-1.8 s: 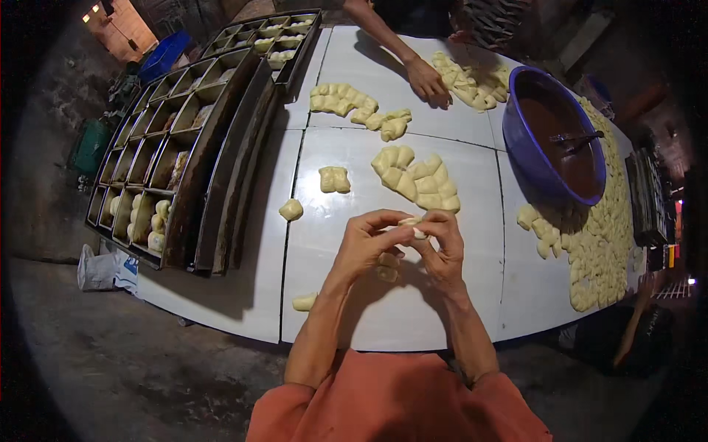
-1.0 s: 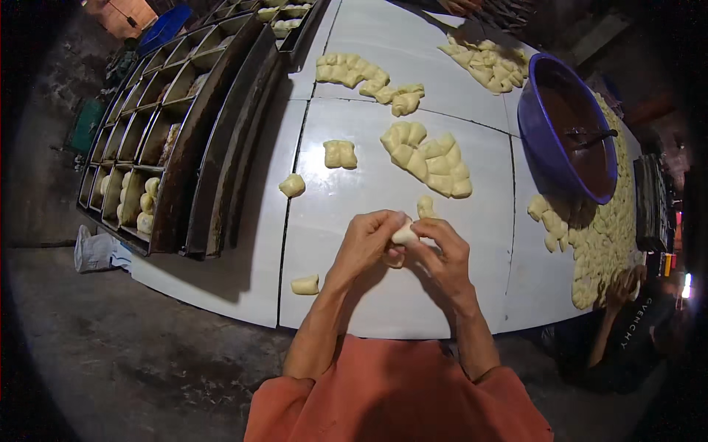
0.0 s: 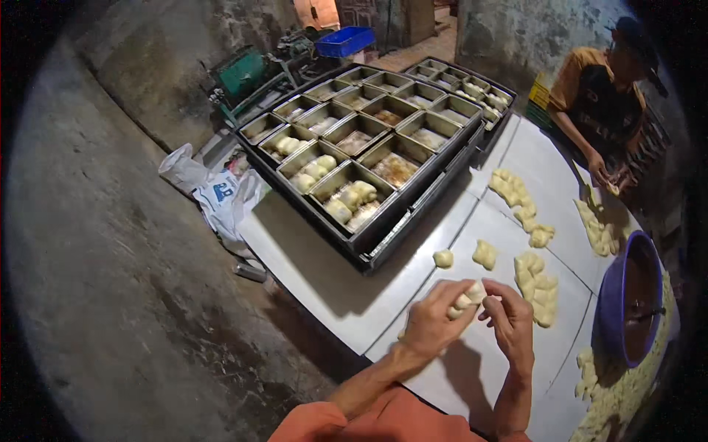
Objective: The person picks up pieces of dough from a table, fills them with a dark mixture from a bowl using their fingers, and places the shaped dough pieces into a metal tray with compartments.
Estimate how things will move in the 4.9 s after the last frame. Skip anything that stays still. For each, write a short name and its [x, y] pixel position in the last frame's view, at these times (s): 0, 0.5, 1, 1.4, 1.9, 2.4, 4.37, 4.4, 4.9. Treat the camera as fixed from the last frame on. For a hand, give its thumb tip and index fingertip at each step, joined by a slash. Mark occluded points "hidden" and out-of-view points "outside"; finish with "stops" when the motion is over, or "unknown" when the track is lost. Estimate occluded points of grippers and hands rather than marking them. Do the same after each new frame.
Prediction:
filled dough roll: [475, 292] [262, 116] [283, 125] stops
pair of filled dough rolls: [458, 307] [254, 120] [275, 132] stops
round dough piece: [444, 259] [444, 259] [448, 258] [467, 285] [527, 335] [611, 337] [507, 337] stops
left hand: [474, 306]/[469, 282] [267, 128]/[263, 117] [258, 127]/[255, 102] [411, 320]/[405, 281] [526, 328]/[527, 306] [554, 371]/[557, 344] [516, 320]/[513, 320] [515, 319]/[512, 318] [500, 334]/[505, 333]
right hand: [489, 301]/[489, 283] [495, 274]/[497, 262] [443, 266]/[454, 249] [470, 282]/[470, 273] [529, 337]/[531, 335] [622, 333]/[621, 331] [514, 337]/[513, 325] [511, 338]/[511, 325] [507, 335]/[516, 334]

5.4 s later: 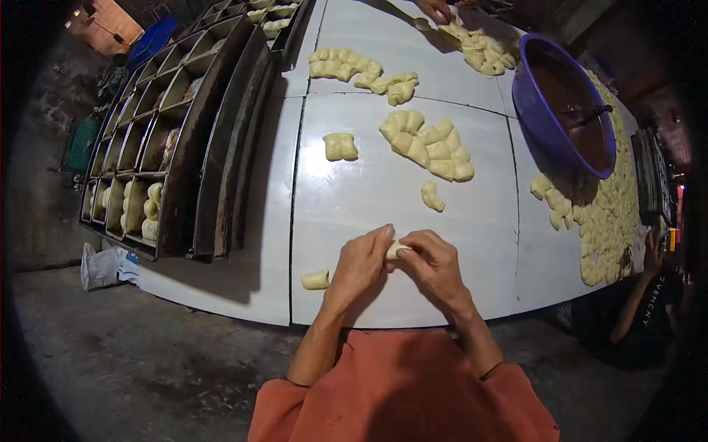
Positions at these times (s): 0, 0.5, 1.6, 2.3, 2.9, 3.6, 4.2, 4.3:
pale dough piece: [347, 147] [346, 145] [468, 216] [482, 208] [569, 129] [553, 145] [435, 177] [429, 180]
pale dough piece: [333, 147] hidden [360, 222] stops
left hand: [392, 233]/[396, 238] [343, 150]/[339, 131] [362, 237]/[347, 200] [480, 209]/[471, 174] [502, 211]/[495, 189] [511, 183]/[508, 180] [424, 178]/[425, 172] [422, 179]/[421, 172]
right hand: [402, 252]/[404, 239] [365, 165]/[373, 151] [474, 217]/[473, 208] [480, 213]/[483, 200] [574, 120]/[571, 121] [556, 126]/[554, 129] [431, 196]/[439, 169] [428, 194]/[433, 173]

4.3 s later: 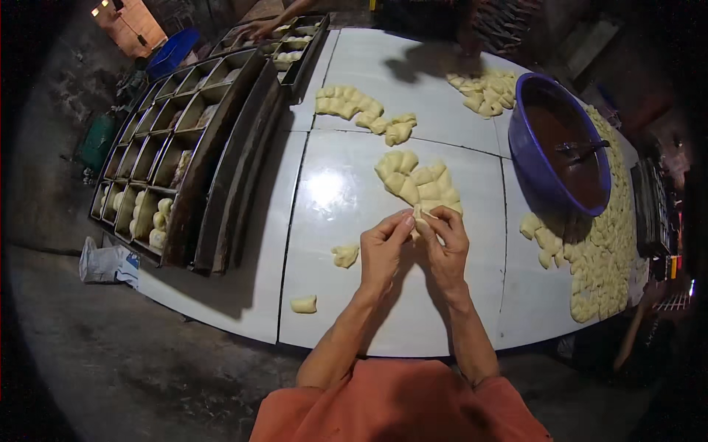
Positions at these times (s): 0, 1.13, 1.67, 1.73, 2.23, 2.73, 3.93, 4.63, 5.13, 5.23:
pale dough piece: [417, 219] [386, 249] [385, 271] stops
pale dough piece: [345, 255] hidden [352, 250] [362, 256] [430, 249] [555, 185] [426, 221] [402, 228] [396, 250] [394, 250]
left hand: [410, 218]/[411, 211] [389, 245]/[394, 244] [354, 248]/[348, 244] [359, 251]/[357, 247] [422, 242]/[395, 201] [495, 262]/[484, 225] [417, 224]/[418, 217] [400, 230]/[403, 221] [392, 240]/[395, 239] [383, 245]/[380, 238]
right hand: [415, 232]/[421, 213] [393, 246]/[400, 235] [389, 261]/[393, 245] [383, 258]/[386, 239] [422, 252]/[423, 244] [565, 180]/[562, 174] [421, 239]/[430, 212] [407, 234]/[414, 220] [400, 254]/[403, 240] [400, 256]/[400, 245]

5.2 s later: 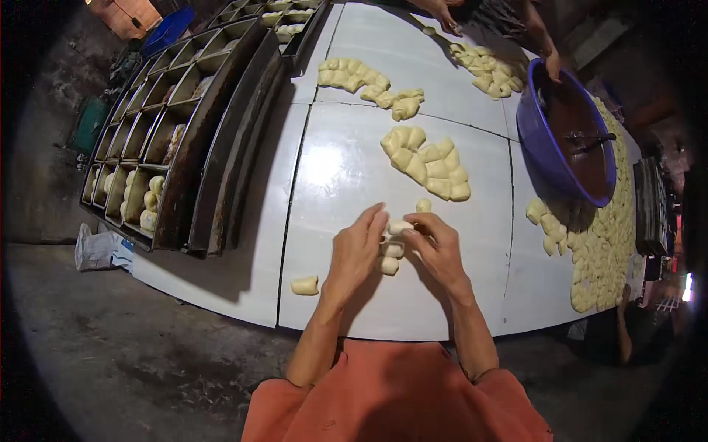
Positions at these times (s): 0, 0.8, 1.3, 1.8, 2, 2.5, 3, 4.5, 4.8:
round dough piece: [387, 265] [314, 248] [229, 199] [164, 157] stops
pale dough piece: [392, 250] [316, 232] [188, 128] [171, 140] stops
pale dough piece: [398, 229] [326, 217] [193, 118] [179, 124] stops
pale dough piece: [459, 191] [459, 191] [459, 191] [459, 191] [456, 186] [483, 250] [450, 243] [577, 160] [552, 158]
pale dough piece: [439, 188] [439, 188] [439, 188] [439, 188] [439, 188] [463, 245] [369, 222] [363, 216] [363, 216]
left hand: [388, 223]/[383, 216] [327, 234]/[310, 210] [193, 131]/[180, 124] [278, 165]/[260, 114] [423, 211]/[435, 178] [464, 254]/[460, 222] [377, 234]/[368, 201] [486, 232]/[478, 203] [461, 232]/[456, 216]
right hand: [405, 236]/[405, 224] [384, 219]/[375, 201] [381, 231]/[379, 226] [464, 190]/[476, 183] [454, 189]/[458, 186] [476, 257]/[480, 239] [457, 239]/[452, 227] [580, 152]/[576, 152] [547, 162]/[545, 161]

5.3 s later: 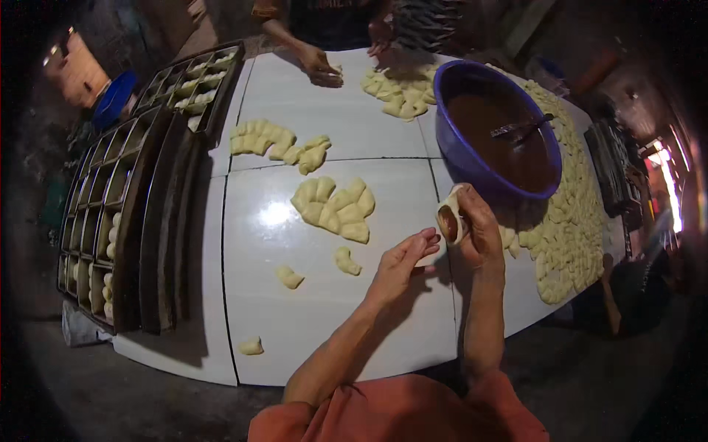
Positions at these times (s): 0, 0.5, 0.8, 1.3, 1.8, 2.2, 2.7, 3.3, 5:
pale dough piece: [449, 218] [349, 259] [339, 277] [335, 283] [325, 306] [332, 316] stops
pale dough piece: [290, 277] [290, 277] [290, 277] [290, 277] [290, 277] [294, 272] [354, 275] [487, 184] [333, 268]
left hand: [421, 241]/[431, 235] [346, 263]/[349, 254] [332, 257]/[336, 251] [332, 285]/[339, 271] [319, 291]/[327, 300] [298, 276]/[291, 265] [338, 272]/[316, 238] [420, 276]/[406, 243] [328, 249]/[332, 244]
right hand: [465, 190]/[459, 190] [357, 272]/[356, 253] [343, 268]/[341, 262] [336, 278]/[342, 269] [331, 314]/[331, 299] [335, 289]/[337, 277] [356, 278]/[362, 266] [498, 175]/[494, 172] [336, 271]/[334, 266]

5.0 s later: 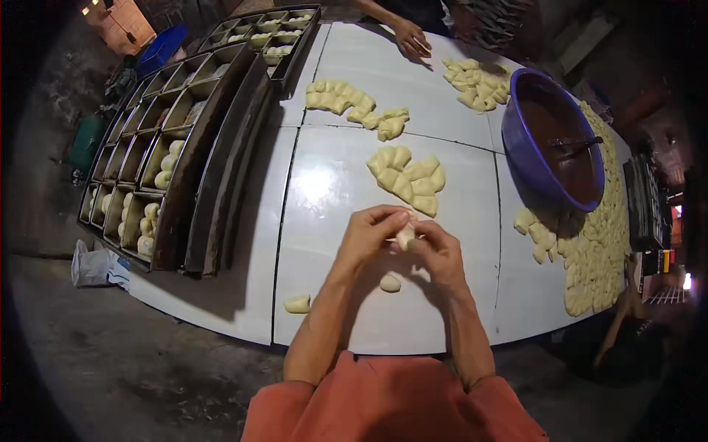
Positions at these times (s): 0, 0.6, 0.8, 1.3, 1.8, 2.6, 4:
pale dough piece: [405, 234] [401, 247] [399, 257] [393, 268] stops
small oblong dough piece: [297, 304] [297, 304] [297, 304] [299, 303] [374, 284] [558, 186] [470, 203]
left hand: [405, 215]/[405, 212] [407, 245]/[410, 239] [396, 243]/[402, 249] [305, 301]/[295, 289] [362, 280]/[363, 277] [473, 274]/[468, 242] [452, 201]/[462, 204]
right hand: [409, 237]/[407, 233] [411, 234]/[415, 235] [405, 256]/[405, 245] [409, 265]/[409, 258] [372, 287]/[370, 273] [569, 178]/[563, 175] [484, 183]/[476, 179]

